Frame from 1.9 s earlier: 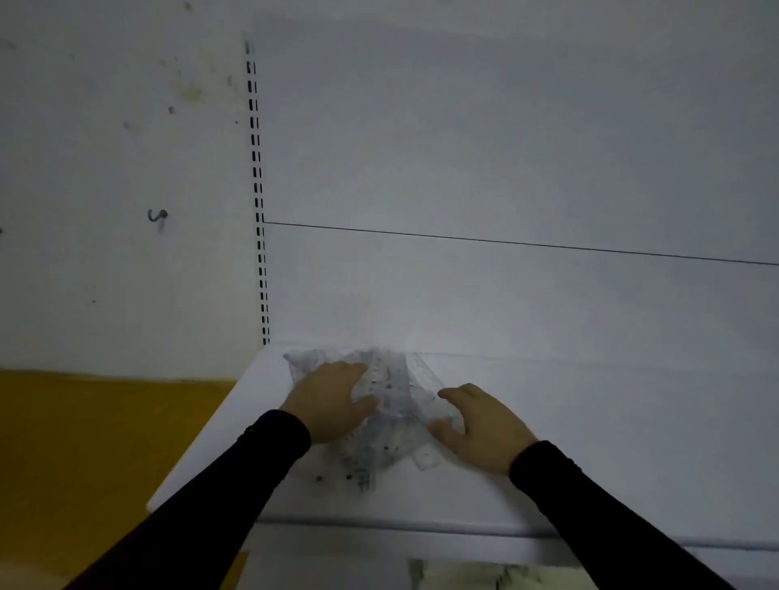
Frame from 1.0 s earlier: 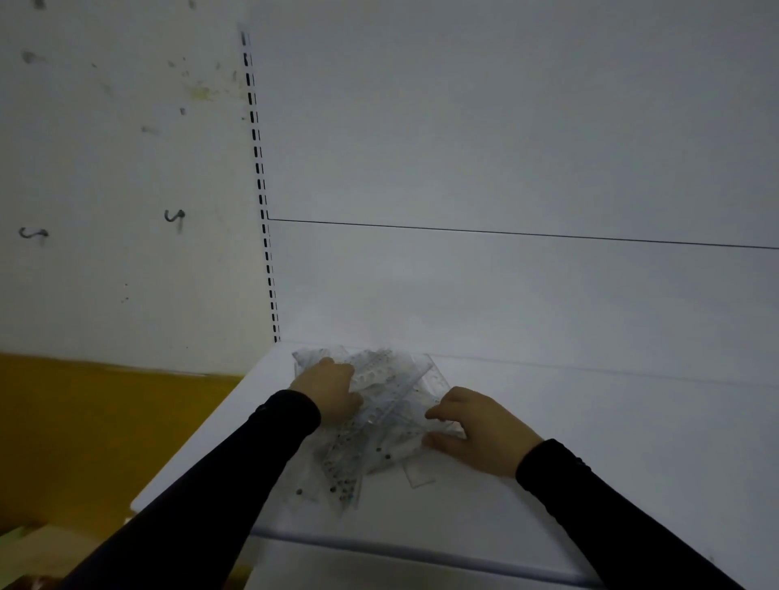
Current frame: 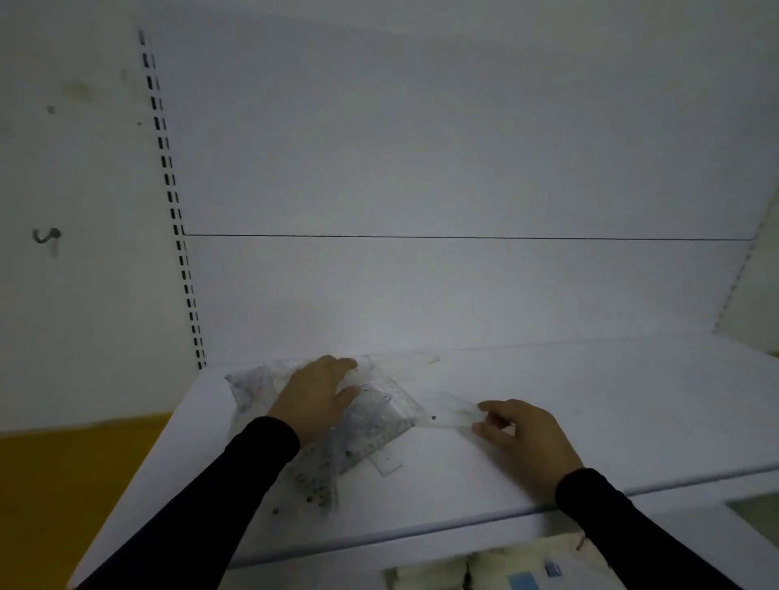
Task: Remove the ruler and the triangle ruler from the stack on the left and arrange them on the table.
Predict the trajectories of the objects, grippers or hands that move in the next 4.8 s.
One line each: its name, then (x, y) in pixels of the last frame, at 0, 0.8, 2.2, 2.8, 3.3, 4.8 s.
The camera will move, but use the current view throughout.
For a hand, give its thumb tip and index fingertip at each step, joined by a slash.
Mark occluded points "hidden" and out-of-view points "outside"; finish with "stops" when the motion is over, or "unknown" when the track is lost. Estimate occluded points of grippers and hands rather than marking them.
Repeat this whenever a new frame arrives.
clear straight ruler with faint markings: (377, 366) (648, 390) (621, 352) stops
clear triangle ruler with black dot: (453, 414) outside (712, 351) (682, 352) (687, 350) (700, 346)
left hand: (362, 381)/(354, 359) (660, 402)/(644, 375) (645, 355)/(616, 343) (689, 377)/(637, 364) (704, 377)/(636, 365) (719, 382)/(630, 368)
right hand: (475, 424)/(476, 410) outside (742, 352)/(729, 344) (710, 350)/(693, 342) (708, 353)/(693, 351) (724, 358)/(675, 336)

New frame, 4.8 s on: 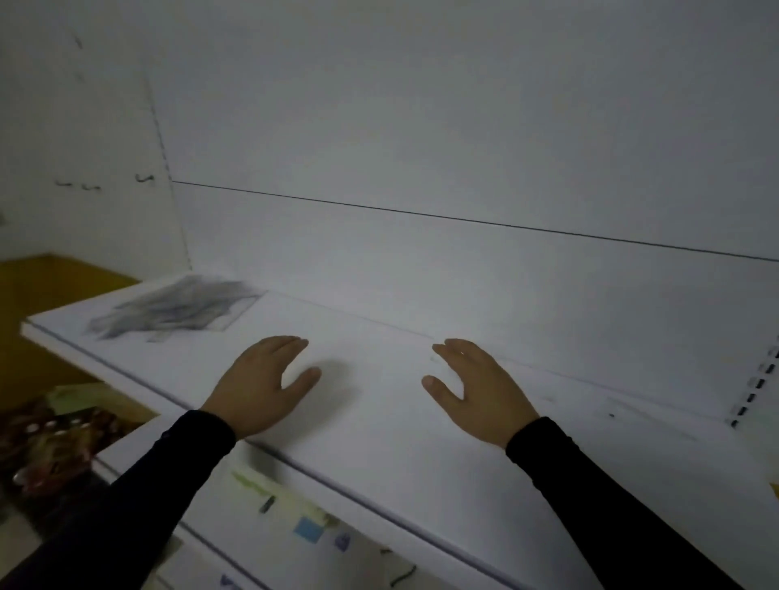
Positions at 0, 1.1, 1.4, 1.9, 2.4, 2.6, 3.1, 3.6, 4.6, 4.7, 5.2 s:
clear straight ruler with dark scale: hidden hidden hidden hidden hidden (60, 253) (91, 249) (216, 272) (358, 307) (385, 314) (443, 343)
clear triangle ruler with dark edge: hidden hidden hidden hidden (205, 303) (216, 299) (297, 328) (356, 331) stops
left hand: (319, 370)/(307, 338) (117, 308)/(118, 291) (162, 304)/(164, 286) (155, 299)/(174, 290) (159, 300)/(167, 297) (160, 288)/(172, 283) (208, 285)/(221, 277) (274, 302)/(284, 293) (419, 336)/(430, 328) (439, 342)/(449, 333) (471, 365)/(481, 353)
right hand: (423, 376)/(434, 342) (180, 308)/(192, 296) (164, 315)/(198, 311) (181, 312)/(203, 308) (191, 308)/(206, 307) (206, 305)/(227, 302) (291, 336)/(312, 328) (357, 338)/(367, 344) (511, 417)/(557, 417) (528, 427)/(584, 429) (547, 434)/(606, 439)

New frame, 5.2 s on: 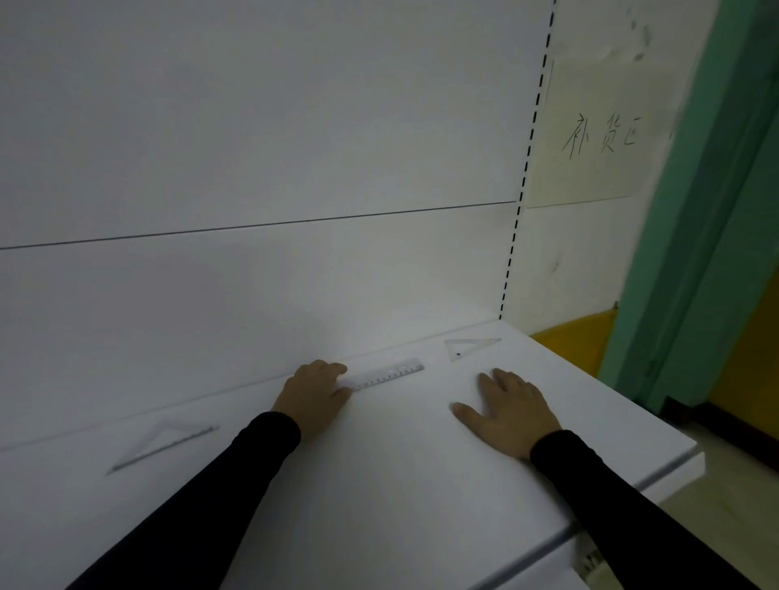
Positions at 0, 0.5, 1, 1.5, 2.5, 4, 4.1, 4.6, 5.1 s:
left hand: (347, 381)/(343, 363) (339, 381)/(338, 364) (320, 375)/(313, 349) (105, 467)/(77, 428) unknown
right hand: (455, 400)/(479, 373) (455, 401)/(480, 379) (442, 394)/(466, 357) (267, 419)/(267, 359) unknown

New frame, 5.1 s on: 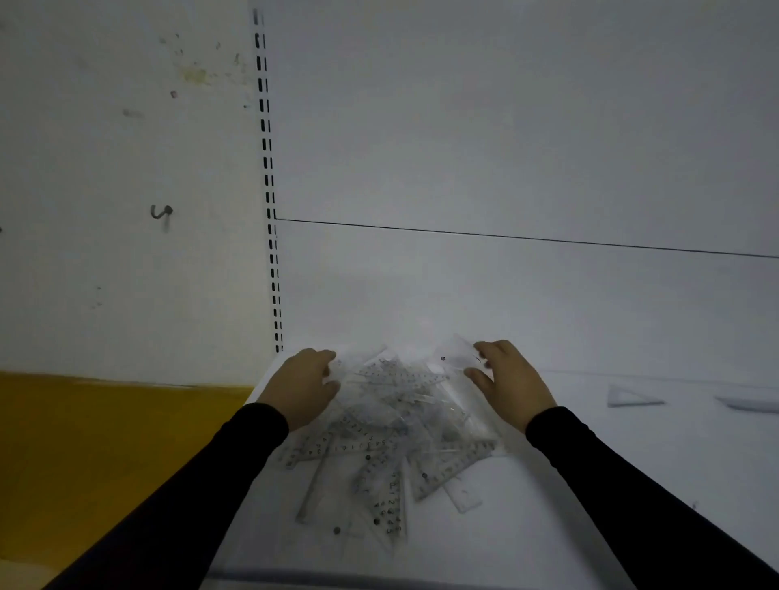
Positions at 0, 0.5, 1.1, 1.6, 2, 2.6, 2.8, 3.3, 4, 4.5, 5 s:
clear straight ruler with faint markings: (347, 366) (461, 378) (733, 433) outside outside outside stops
clear triangle ruler with black dot: (458, 358) (593, 425) outside outside outside outside outside outside outside outside outside
left hand: (339, 373)/(333, 349) (452, 387)/(452, 357) (741, 444)/(722, 411) outside outside outside outside outside outside outside outside
right hand: (467, 364)/(473, 343) (613, 447)/(625, 419) outside outside outside outside outside outside outside outside outside

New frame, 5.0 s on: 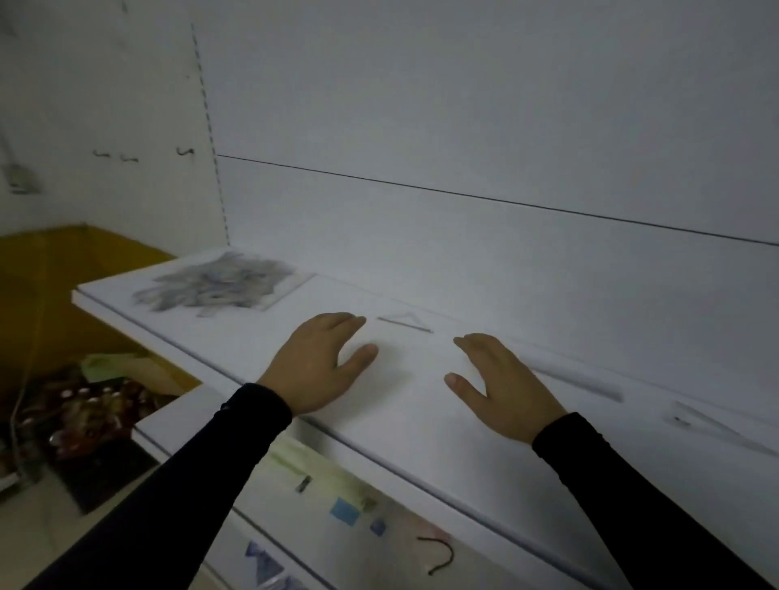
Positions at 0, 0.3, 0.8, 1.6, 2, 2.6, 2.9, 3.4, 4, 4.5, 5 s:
clear straight ruler with bold numbers: hidden hidden hidden hidden (163, 229) (185, 236) (183, 232) (187, 224) (172, 211) (195, 239) (252, 311)
clear triangle ruler with bold numbers: hidden hidden hidden hidden (257, 275) (273, 262) (276, 263) (284, 256) (286, 260) (328, 321) (434, 426)
left hand: (376, 347)/(365, 314) (195, 331)/(205, 302) (124, 293)/(133, 275) (182, 256)/(192, 245) (208, 260)/(213, 263) (221, 261)/(222, 254) (224, 262)/(221, 260) (230, 246)/(233, 247) (231, 234)/(245, 222) (263, 267)/(281, 256) (334, 335)/(356, 317)
right hand: (451, 372)/(456, 338) (298, 349)/(326, 318) (230, 287)/(250, 264) (246, 267)/(262, 255) (258, 272)/(268, 271) (268, 266)/(280, 254) (273, 267)/(285, 253) (283, 263)/(294, 247) (281, 268)/(299, 249) (316, 331)/(345, 312) (423, 446)/(463, 418)

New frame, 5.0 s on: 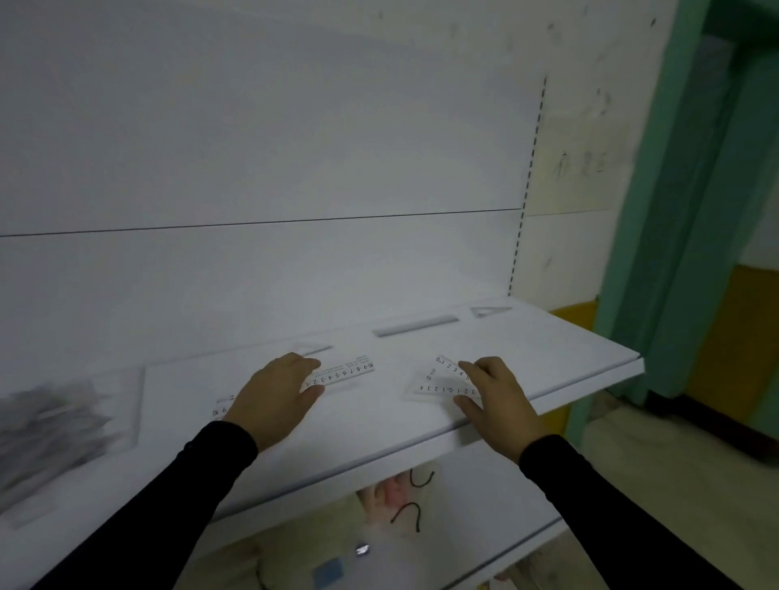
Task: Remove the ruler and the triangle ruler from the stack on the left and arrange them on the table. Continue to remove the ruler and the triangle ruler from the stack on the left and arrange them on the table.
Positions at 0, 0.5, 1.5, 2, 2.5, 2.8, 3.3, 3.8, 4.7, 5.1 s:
clear straight ruler with bold numbers: (304, 383) (387, 320) (459, 294) (467, 292) (464, 292) (451, 300) (456, 297) (456, 297) hidden hidden
clear triangle ruler with bold numbers: (447, 381) (494, 341) (487, 307) (488, 310) (494, 308) (494, 308) (494, 308) (494, 308) hidden hidden
left hand: (321, 379)/(319, 355) (394, 326)/(390, 312) (427, 316)/(414, 307) (433, 313)/(423, 304) (438, 313)/(428, 303) (408, 324)/(398, 317) (396, 319)/(371, 314) (303, 390)/(262, 383) outside outside
right hand: (457, 394)/(459, 362) (504, 350)/(506, 325) (494, 310)/(485, 301) (494, 308)/(484, 297) (453, 309)/(444, 302) (448, 313)/(442, 309) (443, 303)/(431, 292) (390, 348)/(360, 329) (17, 433)/(4, 409) outside/(6, 429)

